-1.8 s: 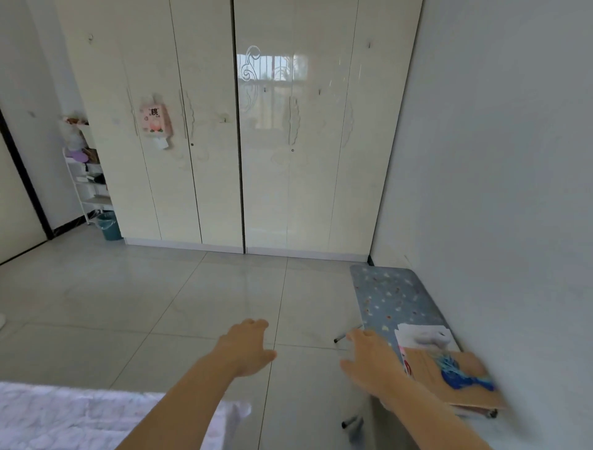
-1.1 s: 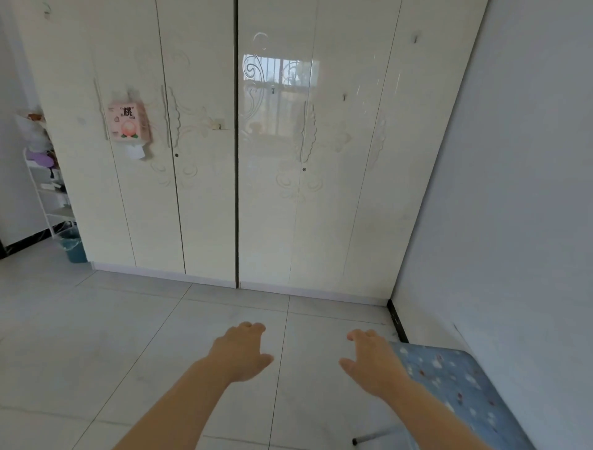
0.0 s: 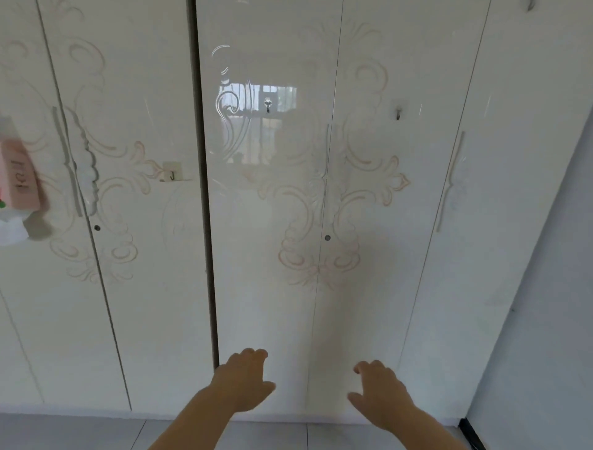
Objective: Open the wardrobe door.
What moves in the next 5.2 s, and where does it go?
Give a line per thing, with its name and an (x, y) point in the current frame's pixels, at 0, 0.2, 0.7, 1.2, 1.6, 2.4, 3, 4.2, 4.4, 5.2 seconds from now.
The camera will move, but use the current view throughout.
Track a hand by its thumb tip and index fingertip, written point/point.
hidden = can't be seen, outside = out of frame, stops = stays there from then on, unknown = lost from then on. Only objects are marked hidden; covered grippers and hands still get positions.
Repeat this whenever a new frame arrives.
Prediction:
cream wardrobe door with keyhole: (387, 186) (387, 186) (387, 186) (387, 160) (381, 159) (416, 144) (476, 146) (538, 157) (537, 155) (415, 201)
cream wardrobe door with floral pattern: (266, 186) (266, 186) (266, 186) (266, 186) (266, 186) (266, 186) hidden hidden hidden (247, 165)
left hand: (275, 378)/(267, 346) (264, 310)/(260, 289) (301, 212)/(300, 194) (320, 168)/(322, 152) (319, 168)/(321, 150) (362, 176)/(364, 152) (469, 202)/(473, 167) (491, 210)/(494, 176) (453, 199)/(451, 175) (323, 182)/(310, 167)
right hand: (345, 387)/(352, 363) (317, 326)/(326, 310) (319, 212)/(326, 198) (326, 165)/(344, 152) (336, 159)/(334, 150) (384, 150)/(387, 155) (469, 145)/(463, 121) (504, 169)/(504, 156) (466, 178)/(465, 166) (341, 189)/(341, 178)

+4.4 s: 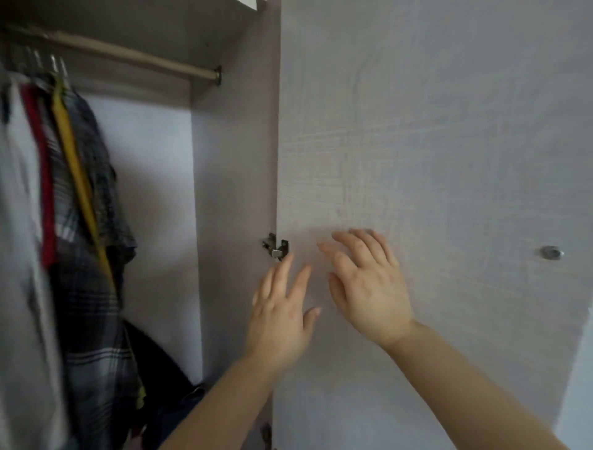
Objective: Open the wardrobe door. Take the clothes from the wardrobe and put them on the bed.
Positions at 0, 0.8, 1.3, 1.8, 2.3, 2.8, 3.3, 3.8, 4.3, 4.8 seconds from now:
cream wardrobe door with keyhole: (431, 223) (253, 330) hidden hidden hidden hidden hidden hidden hidden hidden
left hand: (319, 306)/(307, 260) outside outside unknown
right hand: (337, 271)/(328, 245) (53, 339)/(45, 307) outside unknown

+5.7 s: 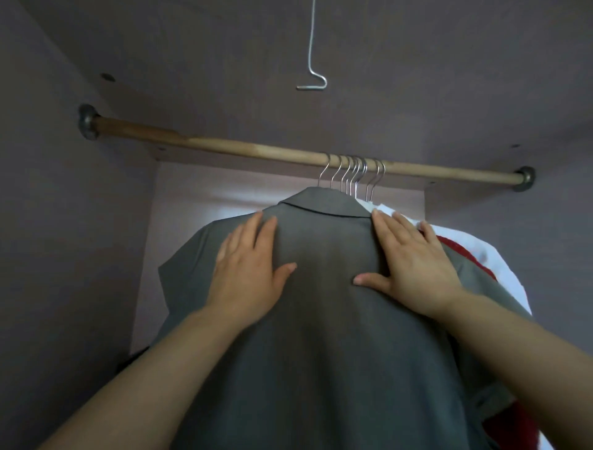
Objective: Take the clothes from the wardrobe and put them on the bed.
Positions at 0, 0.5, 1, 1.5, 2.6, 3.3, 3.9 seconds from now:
olive green short-sleeved shirt on hanger: (324, 325) (317, 294) (319, 295) (321, 295) (310, 314) hidden hidden
left hand: (295, 257)/(271, 207) (277, 225)/(264, 203) (287, 257)/(269, 201) (287, 254)/(266, 193) (241, 245)/(230, 207) unknown
right hand: (351, 276)/(373, 208) (359, 232)/(367, 215) (358, 252)/(373, 212) (371, 231)/(377, 209) (367, 225)/(354, 190) outside unknown

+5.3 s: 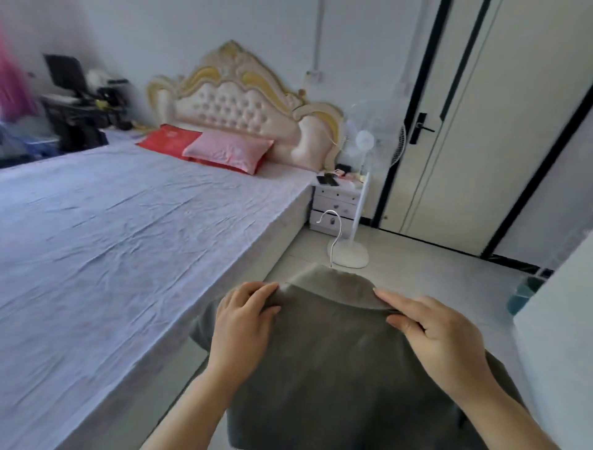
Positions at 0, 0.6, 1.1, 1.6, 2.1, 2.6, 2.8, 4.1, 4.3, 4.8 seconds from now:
olive green short-sleeved shirt on hanger: (338, 371) (178, 304) (83, 320) (67, 333) (78, 333) stops
left hand: (273, 304)/(274, 286) (92, 263)/(85, 253) outside outside outside outside outside unknown
right hand: (389, 325)/(381, 295) (178, 228)/(163, 211) (72, 240)/(49, 227) (25, 249)/(7, 247) (22, 258)/(11, 252) (5, 276)/outside outside unknown

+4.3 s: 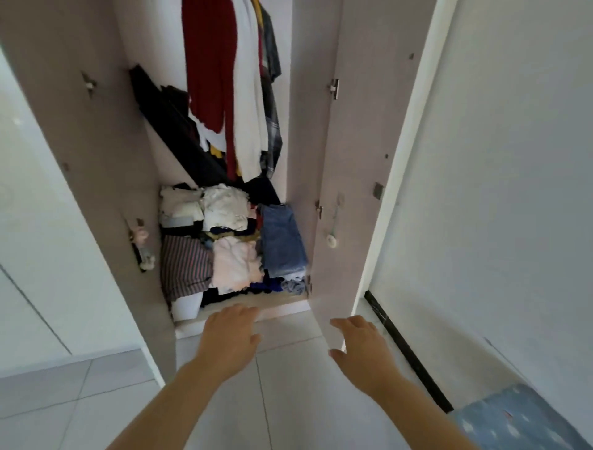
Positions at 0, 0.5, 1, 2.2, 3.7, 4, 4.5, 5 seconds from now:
dark red sweater on hanger: (210, 70) (210, 70) (210, 70) (222, 43) (163, 131) (150, 153) (143, 320) outside
left hand: (262, 326)/(262, 300) (222, 229)/(218, 212) (207, 134)/(202, 118) (197, 26)/(193, 7) (141, 110)/(129, 105) (125, 127)/(116, 123) (83, 349)/(46, 376) unknown
right hand: (327, 344)/(329, 312) (270, 230)/(266, 215) (234, 133)/(231, 120) outside (148, 101)/(135, 94) (131, 120)/(117, 104) (73, 298)/(33, 278) unknown

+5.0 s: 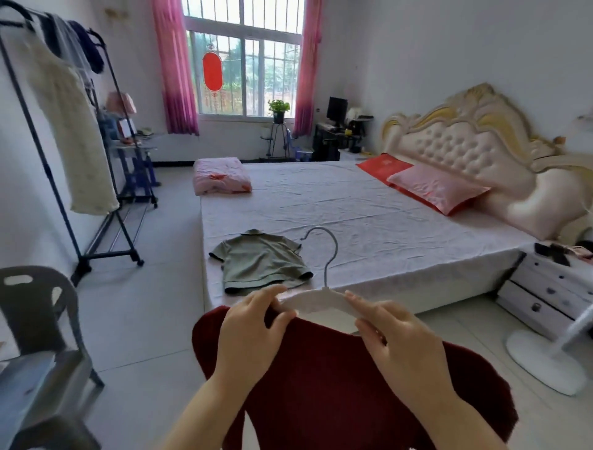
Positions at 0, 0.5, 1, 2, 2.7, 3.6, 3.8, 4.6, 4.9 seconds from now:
dark red sweater on hanger: (320, 390) (295, 249) (267, 209) (258, 215) (238, 203) hidden hidden hidden hidden
left hand: (295, 311)/(288, 286) (275, 228)/(268, 214) (256, 202)/(252, 193) (242, 209)/(233, 205) (182, 226)/(165, 221) outside unknown
right hand: (351, 334)/(344, 295) (307, 228)/(301, 209) (279, 204)/(274, 188) (260, 212)/(255, 209) (196, 214)/(183, 211) outside unknown

